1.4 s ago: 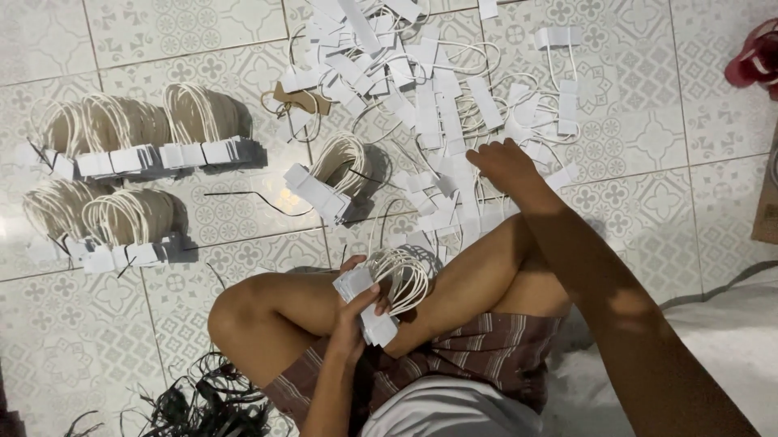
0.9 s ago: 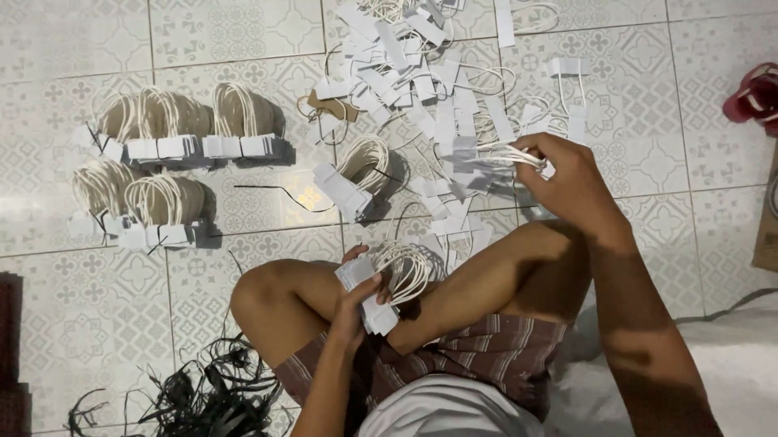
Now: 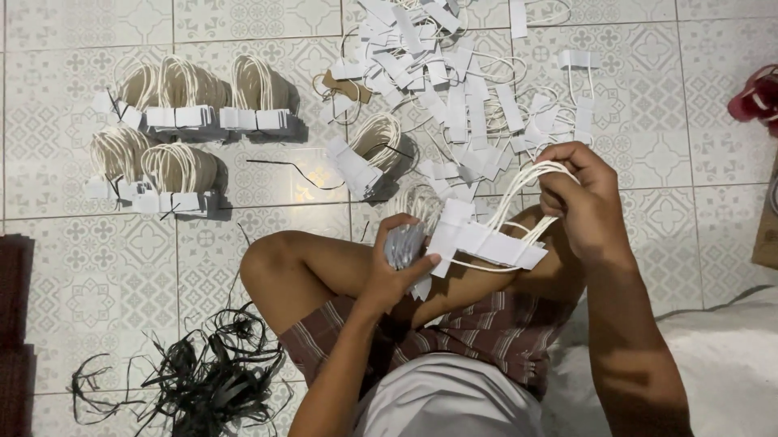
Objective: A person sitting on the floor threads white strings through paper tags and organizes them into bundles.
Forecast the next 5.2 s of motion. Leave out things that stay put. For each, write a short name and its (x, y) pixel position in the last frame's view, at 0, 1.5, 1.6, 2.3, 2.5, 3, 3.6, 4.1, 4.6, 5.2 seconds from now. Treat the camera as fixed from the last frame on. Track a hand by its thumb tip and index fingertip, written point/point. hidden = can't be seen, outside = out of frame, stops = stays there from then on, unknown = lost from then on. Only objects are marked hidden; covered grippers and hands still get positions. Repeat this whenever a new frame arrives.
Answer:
stack of white paper tags with string loops: (408, 238) (404, 241) (406, 247) (430, 270) (440, 278) (438, 275) (424, 285) (393, 256) (413, 256) (412, 278)
small bunch of white tags with string loops: (504, 225) (516, 238) (501, 245) (480, 285) (478, 291) (475, 290) hidden hidden hidden hidden
left hand: (440, 259)/(414, 223) (435, 250)/(405, 226) (437, 253)/(402, 231) (443, 318)/(423, 247) (444, 343)/(436, 257) (437, 323)/(430, 256) (384, 285)/(407, 263) (345, 246)/(379, 244) (371, 266)/(385, 218) (393, 238)/(412, 232)
right hand: (545, 176)/(536, 162) (577, 206)/(592, 203) (547, 206)/(560, 199) (515, 237)/(505, 218) (509, 245)/(488, 232) (494, 250)/(473, 227) (484, 263)/(467, 262) (492, 280)/(478, 264) (497, 226)/(485, 202) (429, 281)/(415, 263)

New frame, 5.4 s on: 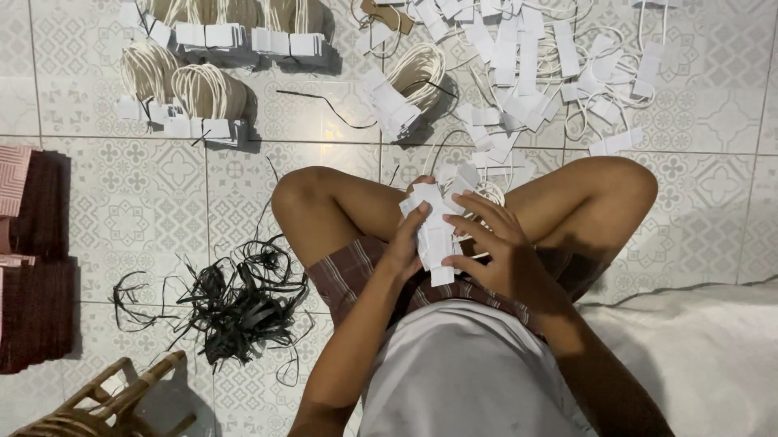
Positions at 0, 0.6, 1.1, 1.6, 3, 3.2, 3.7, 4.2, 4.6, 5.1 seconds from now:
stack of white paper tags with string loops: (442, 233) (450, 237) (452, 241) (455, 250) (447, 255) (452, 251) (447, 243) (444, 248) (428, 226) (429, 164)
left hand: (428, 187)/(439, 180) (424, 209)/(429, 186) (443, 243)/(431, 190) (455, 264)/(447, 198) (452, 273)/(436, 194) (440, 262)/(429, 193) (453, 259)/(420, 176) (445, 282)/(435, 177) (417, 242)/(406, 173) (417, 175)/(395, 121)
right hand: (442, 258)/(443, 219) (439, 284)/(436, 277) (434, 303)/(430, 282) (438, 302)/(429, 239) (432, 309)/(400, 249) (432, 307)/(395, 254) (422, 307)/(427, 241) (422, 301)/(405, 250) (435, 237)/(456, 147) (450, 143)/(444, 113)

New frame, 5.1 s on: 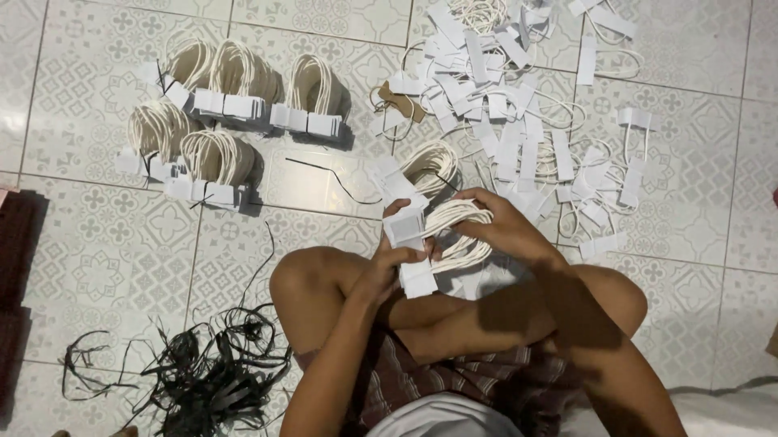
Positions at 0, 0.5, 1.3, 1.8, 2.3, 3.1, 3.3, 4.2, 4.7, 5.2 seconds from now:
stack of white paper tags with string loops: (435, 243) (428, 192) (427, 184) (416, 172) (412, 174) (418, 180) (417, 177) (412, 176) (408, 171) (418, 176)
left hand: (426, 257)/(408, 200) (426, 203)/(396, 177) (430, 194)/(402, 171) (415, 176)/(385, 156) (408, 172)/(379, 156) (407, 183)/(383, 168) (406, 180)/(383, 166) (401, 178)/(372, 160) (408, 182)/(366, 152) (414, 185)/(370, 162)
right hand: (457, 225)/(452, 194) (447, 178)/(456, 160) (446, 189)/(452, 186) (433, 172)/(437, 176) (405, 172)/(406, 173) (403, 185)/(396, 169) (402, 184)/(395, 168) (403, 191)/(395, 175) (408, 181)/(396, 167) (401, 178)/(385, 179)

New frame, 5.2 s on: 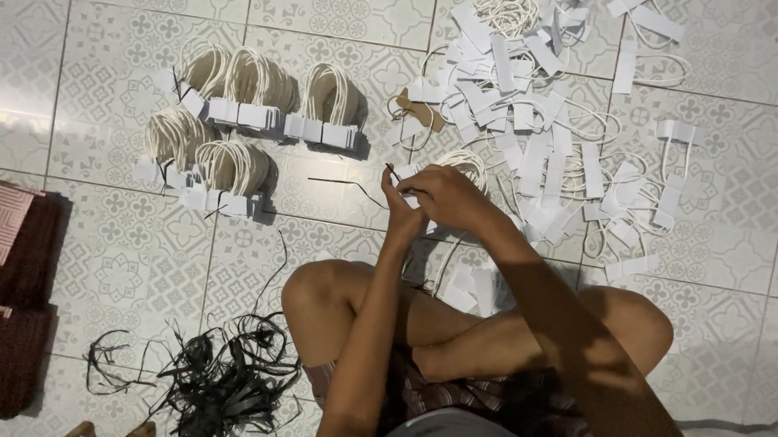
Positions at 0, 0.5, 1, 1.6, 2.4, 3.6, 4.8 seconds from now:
stack of white paper tags with string loops: (440, 185) (437, 181) (437, 181) (439, 180) (437, 192) (425, 190) (419, 188)
left hand: (435, 194)/(390, 168) (440, 177)/(387, 157) (432, 176)/(386, 160) (433, 175)/(388, 162) (441, 184)/(397, 162) (428, 185)/(388, 159) (366, 188)/(342, 170)
right hand: (422, 191)/(405, 191) (470, 211)/(475, 204) (443, 218)/(440, 212) (500, 132)/(483, 138) (475, 152)/(464, 173) (407, 187)/(412, 187) (401, 173)/(400, 171)

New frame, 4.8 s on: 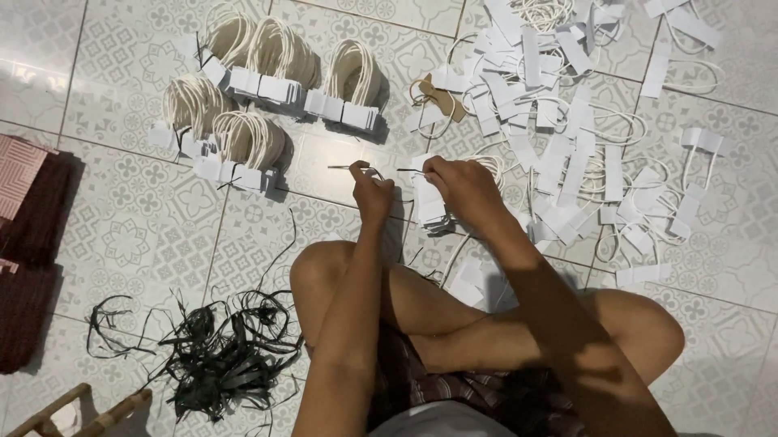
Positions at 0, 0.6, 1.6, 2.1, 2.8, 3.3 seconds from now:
black tie strip: (379, 175) (416, 172) (439, 165) (439, 169) (429, 172) (430, 168)
left hand: (389, 186)/(367, 166) (434, 191)/(429, 175) (433, 178)/(430, 171) (435, 181)/(435, 176) (425, 172)/(417, 163) (433, 167)/(435, 172)
right hand: (430, 175)/(429, 173) (437, 173)/(436, 166) (452, 166)/(444, 164) (440, 183)/(441, 172) (450, 175)/(447, 185) (439, 169)/(444, 182)

